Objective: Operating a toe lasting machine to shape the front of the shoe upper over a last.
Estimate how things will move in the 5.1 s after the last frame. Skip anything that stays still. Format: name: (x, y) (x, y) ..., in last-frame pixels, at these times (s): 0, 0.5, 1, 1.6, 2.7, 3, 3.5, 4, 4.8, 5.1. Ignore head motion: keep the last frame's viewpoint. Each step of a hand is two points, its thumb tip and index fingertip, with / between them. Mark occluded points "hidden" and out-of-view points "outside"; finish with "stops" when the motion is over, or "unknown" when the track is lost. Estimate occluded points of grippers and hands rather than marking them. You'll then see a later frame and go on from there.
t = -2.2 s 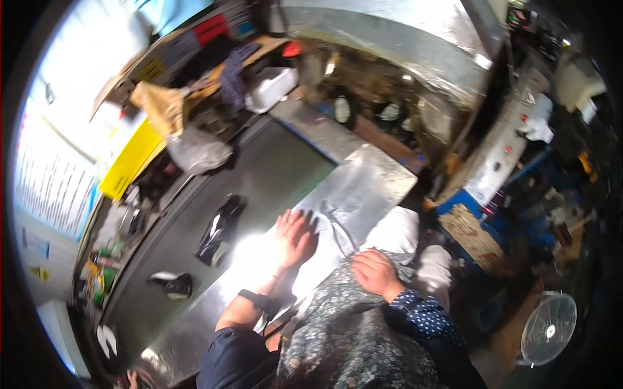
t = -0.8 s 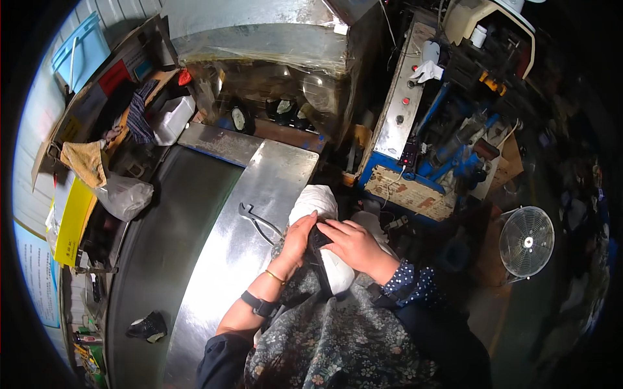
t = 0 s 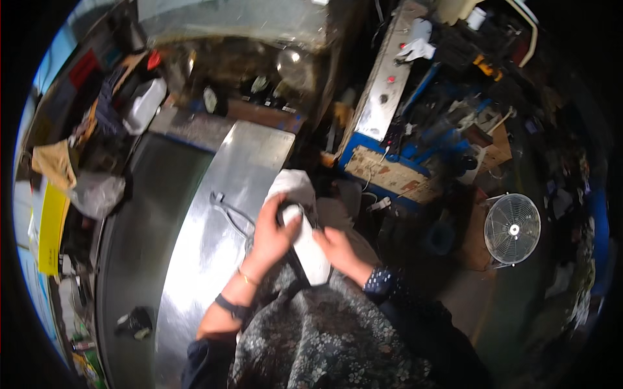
black shoe upper on last with white insole: (305, 245) (291, 255) (297, 250) (269, 247) (515, 111) (507, 97) (505, 103) (501, 89) (504, 80) (505, 79)
left hand: (296, 218)/(284, 195) (285, 223)/(280, 207) (285, 221)/(286, 201) (258, 228)/(249, 230) (293, 258)/(294, 247) (294, 253)/(296, 244) (294, 250)/(293, 243) (289, 251)/(288, 243) (285, 250)/(285, 243) (283, 249)/(281, 241)
right hand: (312, 235)/(315, 239) (297, 228)/(296, 235) (306, 245)/(305, 234) (275, 243)/(285, 224) (478, 149)/(495, 120) (485, 122)/(494, 100) (469, 122)/(483, 104) (468, 102)/(480, 86) (477, 89)/(483, 76) (477, 90)/(483, 76)

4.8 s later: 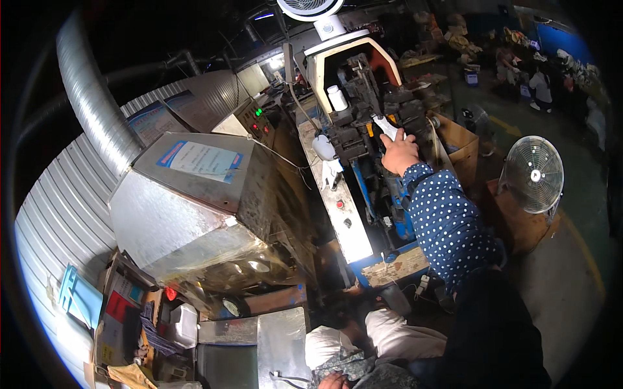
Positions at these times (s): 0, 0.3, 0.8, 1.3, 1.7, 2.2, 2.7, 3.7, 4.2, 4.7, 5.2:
black shoe upper on last with white insole: (388, 133) (387, 132) (389, 129) (390, 129) (389, 128) (394, 139) (403, 151) (350, 386) (265, 303) (245, 299) (245, 299)
left hand: (346, 382)/(342, 378) (346, 382)/(341, 378) (347, 382)/(343, 377) (346, 383)/(342, 378) (346, 383)/(342, 378) (346, 382)/(343, 377) (349, 381)/(348, 375) outside/(327, 378) outside outside outside
right hand: (389, 154)/(383, 136) (390, 154)/(384, 136) (386, 145)/(382, 131) (387, 142)/(383, 129) (385, 147)/(384, 127) (396, 165)/(394, 144) (407, 186)/(403, 156) (362, 374)/(354, 372) (268, 317)/(267, 308) (346, 382)/(338, 379) (344, 383)/(334, 381)

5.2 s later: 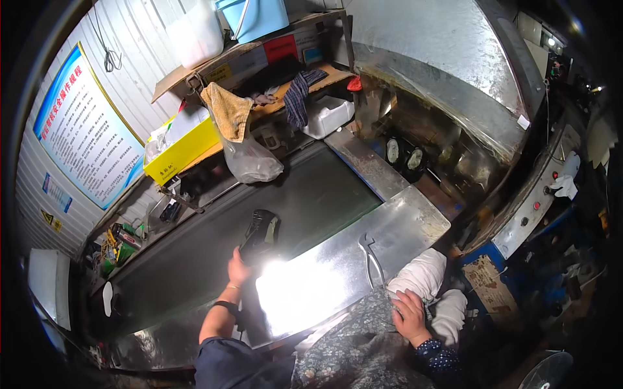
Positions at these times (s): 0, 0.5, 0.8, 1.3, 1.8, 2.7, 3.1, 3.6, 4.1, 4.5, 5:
black shoe upper on last with white insole: (259, 236) (337, 262) (405, 330) (415, 322) (405, 321) (398, 306) (396, 304) (393, 313) (397, 285) (568, 269) (598, 250)
left hand: (253, 263)/(235, 249) (311, 284)/(325, 273) (402, 279)/(418, 280) (435, 283)/(437, 267) (412, 290)/(413, 274) (394, 275)/(384, 281) (379, 297)/(378, 286) (408, 258)/(401, 264) (378, 249)/(391, 257) (389, 320)/(398, 310) (391, 316)/(399, 306)
right hand: (395, 312)/(394, 303) (417, 283)/(428, 258) (411, 329)/(428, 302) (429, 299)/(440, 278) (430, 301)/(409, 303) (401, 302)/(415, 292) (400, 305)/(417, 292) (421, 261)/(421, 268) (393, 319)/(409, 287) (549, 304)/(569, 282) (587, 268)/(598, 247)

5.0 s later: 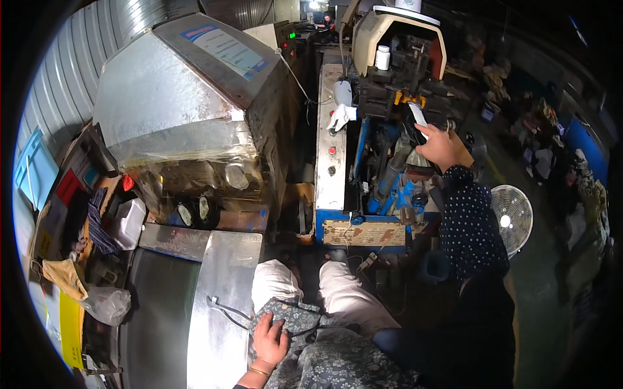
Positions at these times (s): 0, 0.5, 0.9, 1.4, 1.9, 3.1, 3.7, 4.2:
black shoe upper on last with white insole: (419, 126) (421, 132) (417, 117) (417, 107) (418, 107) (417, 108) (418, 112) (426, 129)
right hand: (420, 148)/(418, 124) (412, 157)/(415, 134) (408, 142)/(409, 121) (407, 129)/(409, 110) (407, 129)/(419, 111) (407, 118)/(418, 105) (407, 128)/(421, 112) (416, 160)/(425, 135)

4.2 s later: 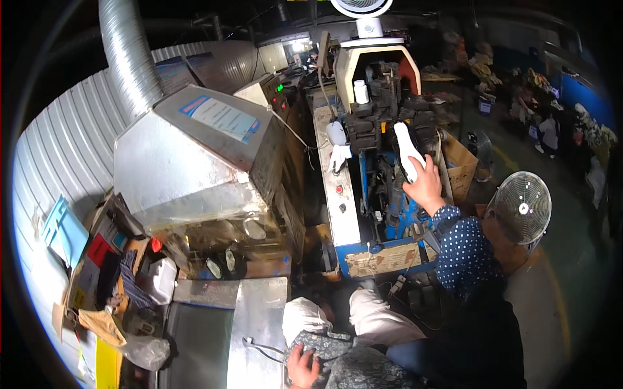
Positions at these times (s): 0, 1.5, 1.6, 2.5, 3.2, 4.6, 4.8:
black shoe upper on last with white insole: (408, 153) (246, 260) stops
black shoe upper on last with white insole: hidden hidden hidden hidden outside (253, 319) (253, 319)
left hand: (317, 360)/(311, 352) (276, 352)/(266, 342) (276, 352)/(265, 343) outside outside (304, 351)/(296, 335) (316, 349)/(313, 343)
right hand: (409, 183)/(411, 157) (271, 330)/(268, 321) (279, 347)/(275, 340) (295, 368)/(293, 367) (291, 371)/(290, 370) (296, 374)/(296, 371) (301, 368)/(299, 368)

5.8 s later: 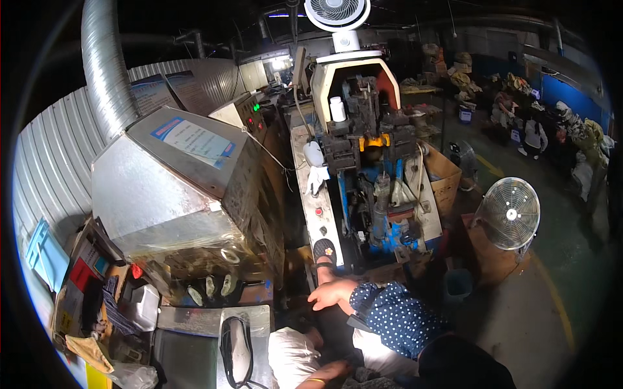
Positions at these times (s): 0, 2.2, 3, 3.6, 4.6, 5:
left hand: (349, 370)/(350, 363) (363, 372)/(361, 366) (359, 373)/(355, 371) (361, 371)/(354, 371) (353, 374)/(353, 369) (355, 373)/(354, 369)
right hand: (316, 310)/(309, 303) (337, 270)/(342, 279) (336, 297)/(342, 295) (323, 295)/(333, 299) (353, 292)/(350, 289) (328, 290)/(325, 289)

